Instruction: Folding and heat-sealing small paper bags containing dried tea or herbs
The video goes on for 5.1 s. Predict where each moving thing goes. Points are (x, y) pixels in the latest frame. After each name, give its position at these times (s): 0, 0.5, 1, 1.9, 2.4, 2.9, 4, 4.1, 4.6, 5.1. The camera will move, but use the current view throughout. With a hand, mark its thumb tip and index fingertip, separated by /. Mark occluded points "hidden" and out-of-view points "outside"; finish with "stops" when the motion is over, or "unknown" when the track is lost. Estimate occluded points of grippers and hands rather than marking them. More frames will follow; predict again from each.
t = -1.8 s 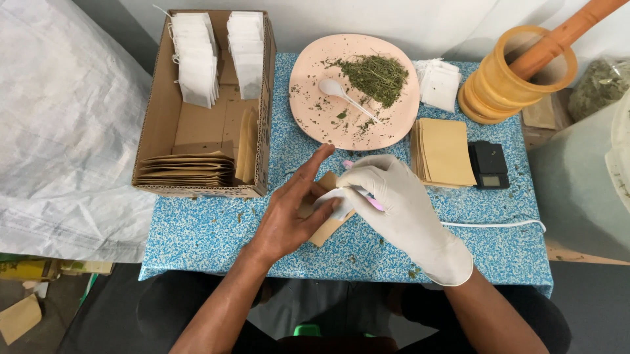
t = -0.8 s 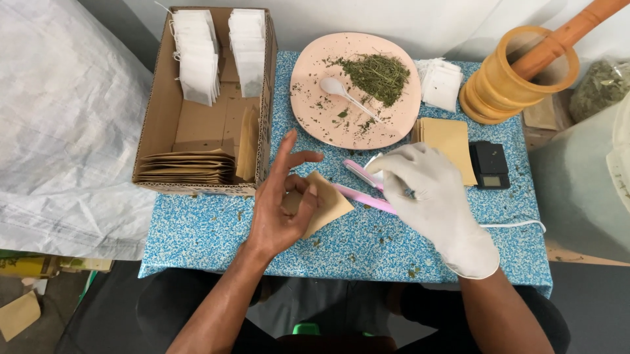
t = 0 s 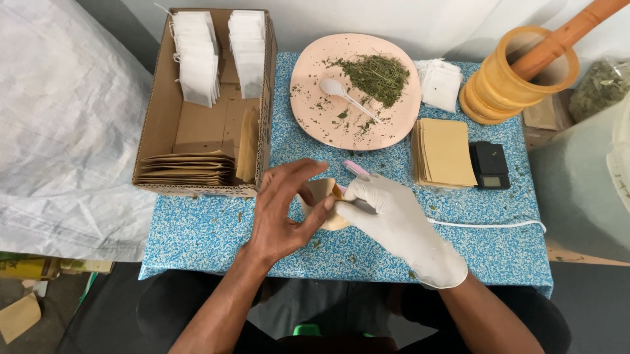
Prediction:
brown kraft paper pouch: (326, 205) (326, 226) (330, 227) (340, 233) (345, 215) (347, 222) (340, 210) (337, 206) stops
white filled tea bag: (362, 206) (363, 208) (364, 210) (358, 217) hidden hidden (375, 191) (388, 177) (388, 177) (376, 179)
left hand: (328, 197)/(325, 166) (326, 192)/(322, 210) (329, 201)/(321, 217) (344, 211)/(331, 226) (349, 238)/(363, 187) (355, 247)/(368, 192) (349, 232)/(348, 177) (350, 227)/(341, 166) (359, 228)/(335, 163) (361, 231)/(334, 161)
right hand: (333, 202)/(337, 213) (323, 209)/(338, 226) (336, 214)/(341, 224) (350, 218)/(346, 220) (344, 210)/(352, 223) (360, 225)/(360, 231) (363, 199)/(352, 183) (370, 191)/(362, 170) (398, 182)/(389, 158) (378, 183)/(367, 159)

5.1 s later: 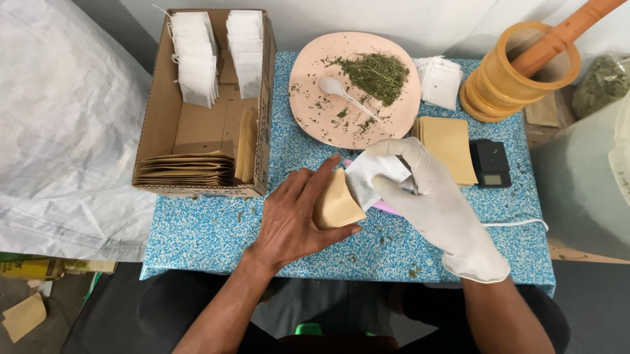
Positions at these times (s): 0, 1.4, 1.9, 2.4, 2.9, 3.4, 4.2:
brown kraft paper pouch: (337, 202) (329, 191) (329, 190) (328, 190) (330, 192) (332, 194) (329, 224)
white filled tea bag: (375, 178) (350, 171) (344, 176) (343, 181) (346, 187) hidden hidden
left hand: (360, 231)/(333, 161) (352, 213)/(319, 151) (342, 202)/(326, 157) (336, 197)/(325, 162) (337, 198)/(330, 170) (335, 211)/(344, 175) (341, 245)/(360, 204)
right hand: (377, 182)/(366, 158) (353, 181)/(349, 153) (348, 183)/(346, 178) (349, 184)/(338, 174) (336, 198)/(331, 195) (344, 199)/(336, 199) (345, 237)/(337, 222)

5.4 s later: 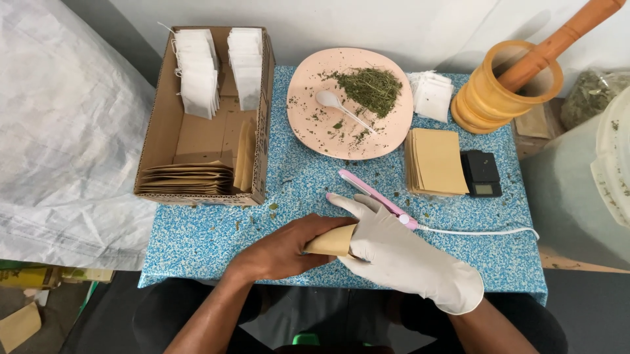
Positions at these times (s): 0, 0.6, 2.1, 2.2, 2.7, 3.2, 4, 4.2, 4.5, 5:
brown kraft paper pouch: (331, 241) (332, 246) (338, 203) (333, 191) (330, 174) (336, 188) (333, 207) (332, 210) (332, 211) (331, 223)
left hand: (332, 258)/(353, 223) (336, 265)/(356, 238) (322, 228)/(334, 212) (322, 218)/(329, 222) (324, 193)/(336, 218) (335, 203)/(332, 218) (331, 210)/(338, 205) (331, 212)/(336, 209) (329, 210)/(335, 209) (327, 212)/(329, 216)
right hand: (340, 251)/(352, 252) (350, 248)/(370, 257) (358, 206)/(340, 182) (379, 191)/(368, 157) (321, 209)/(329, 202) (330, 205)/(329, 215) (336, 212)/(340, 230) stops

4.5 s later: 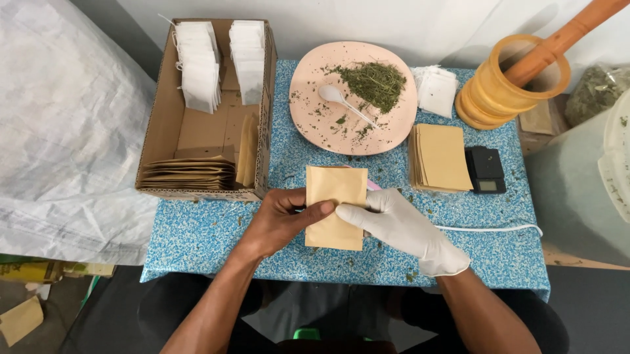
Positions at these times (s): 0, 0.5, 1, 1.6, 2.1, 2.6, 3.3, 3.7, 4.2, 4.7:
brown kraft paper pouch: (336, 207) (335, 220) (334, 224) (332, 226) (331, 233) (331, 236) (323, 196) (319, 192) (322, 196) (330, 202)
pink mini heat sealer: (373, 186) (373, 186) (373, 186) (373, 186) (373, 186) (373, 186) (373, 186) (373, 186) (370, 196) (420, 189)
left hand: (333, 206)/(339, 205) (331, 208)/(332, 212) (320, 206)/(322, 213) (318, 200)/(320, 203) (314, 195)/(317, 201) (314, 201)/(322, 192) (322, 194)/(328, 193) (316, 190)/(321, 194) (315, 194)/(320, 204) (323, 203)/(328, 212)
right hand: (341, 210)/(345, 230) (342, 209)/(346, 230) (340, 211)/(346, 233) (339, 212)/(342, 230) (347, 201)/(343, 209) (351, 191)/(343, 189) (374, 176)/(373, 158) (356, 211)/(378, 182) (361, 207)/(377, 182) (413, 210)/(403, 175)

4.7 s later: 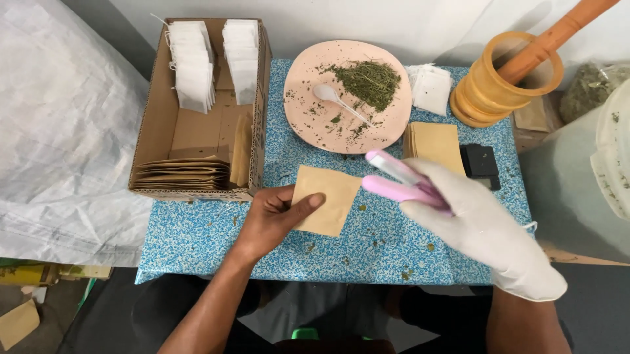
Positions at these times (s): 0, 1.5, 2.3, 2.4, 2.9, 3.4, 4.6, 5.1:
brown kraft paper pouch: (325, 201) (335, 216) (339, 216) (338, 216) (339, 205) (337, 203) (338, 229) (333, 237)
pink mini heat sealer: (402, 184) (357, 198) (348, 204) (347, 203) (345, 202) (343, 200) (349, 211) (348, 212)
left hand: (317, 201)/(322, 211) (332, 218)/(343, 210) (327, 220)/(331, 186) (327, 218)/(331, 185) (327, 216)/(329, 186) (325, 213)/(326, 186) (327, 224)/(353, 212) (329, 224)/(348, 207)
right hand: (407, 207)/(398, 173) (359, 213)/(353, 188) (351, 217)/(349, 193) (349, 217)/(347, 190) (349, 208)/(350, 193) (347, 208)/(349, 194) (346, 220)/(349, 208) (351, 223)/(351, 211)

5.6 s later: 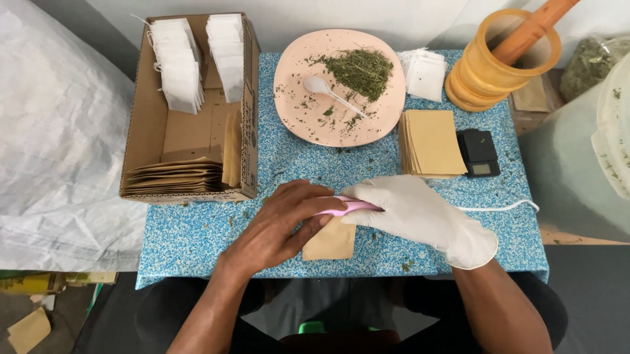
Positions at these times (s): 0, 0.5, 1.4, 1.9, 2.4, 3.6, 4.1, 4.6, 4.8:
left hand: (329, 220)/(346, 206) (327, 224)/(345, 205) (320, 217)/(319, 159) (321, 215)/(330, 174) (322, 219)/(332, 182) (322, 221)/(335, 186) (323, 221)/(336, 187) (327, 223)/(338, 190) (325, 222)/(336, 192)

